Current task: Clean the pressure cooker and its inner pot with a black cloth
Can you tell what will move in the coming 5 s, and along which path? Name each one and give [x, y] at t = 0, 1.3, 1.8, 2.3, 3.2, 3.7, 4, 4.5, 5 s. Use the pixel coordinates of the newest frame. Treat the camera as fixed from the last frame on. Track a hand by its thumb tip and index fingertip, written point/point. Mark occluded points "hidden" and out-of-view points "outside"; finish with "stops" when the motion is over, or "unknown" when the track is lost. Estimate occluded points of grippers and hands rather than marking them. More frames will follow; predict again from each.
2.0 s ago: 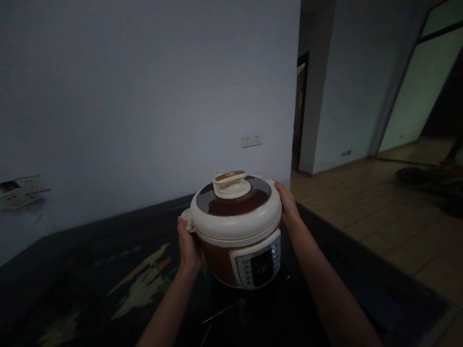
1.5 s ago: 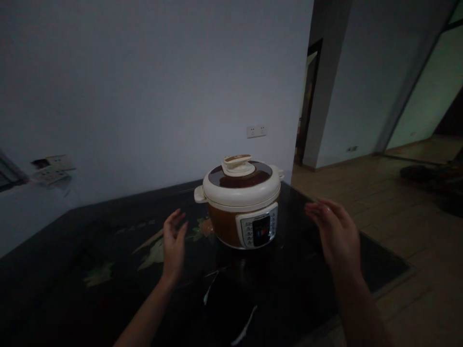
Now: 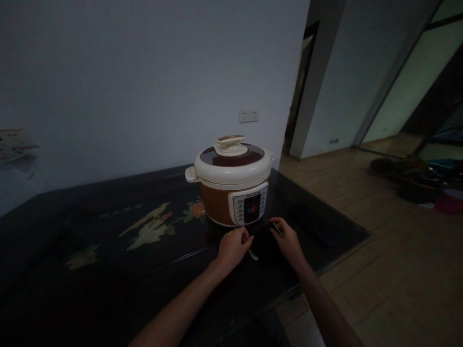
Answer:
left hand: [251, 237]/[250, 242] [213, 295]/[199, 303] unknown
right hand: [272, 229]/[270, 222] [204, 309]/[213, 303] unknown

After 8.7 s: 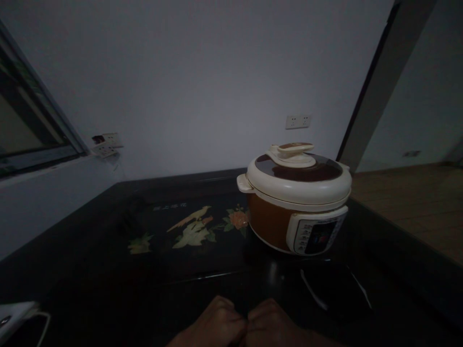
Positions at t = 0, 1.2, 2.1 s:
left hand: outside/[235, 342] [249, 329]/[234, 327] [230, 257]/[231, 277]
right hand: outside [241, 330]/[252, 340] [336, 318]/[336, 334]

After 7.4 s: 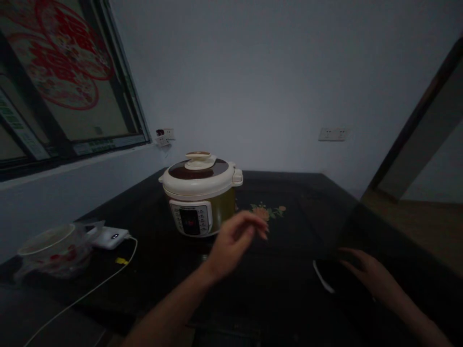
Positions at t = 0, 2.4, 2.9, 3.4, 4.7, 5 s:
black cloth with white edging: [341, 277] [184, 274] [186, 268] [186, 263] stops
left hand: [254, 227]/[264, 228] [197, 268]/[201, 250] [198, 263]/[205, 253] [277, 233]/[276, 251] [274, 243]/[270, 262] [274, 242]/[270, 262]

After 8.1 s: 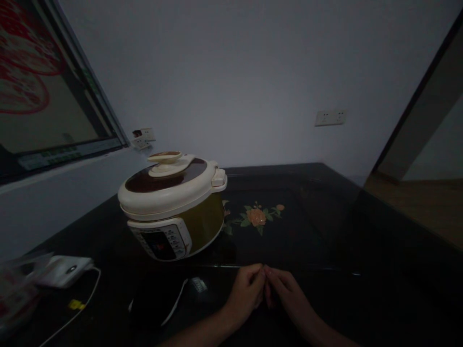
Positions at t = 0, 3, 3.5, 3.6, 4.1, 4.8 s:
cream and brown pressure cooker: [172, 205] [176, 211] [178, 208] [180, 209] [189, 211] [191, 212]
left hand: [268, 265]/[267, 289] [145, 182]/[138, 192] unknown
right hand: [263, 265]/[266, 297] [218, 172]/[217, 188] [229, 167]/[226, 182] unknown

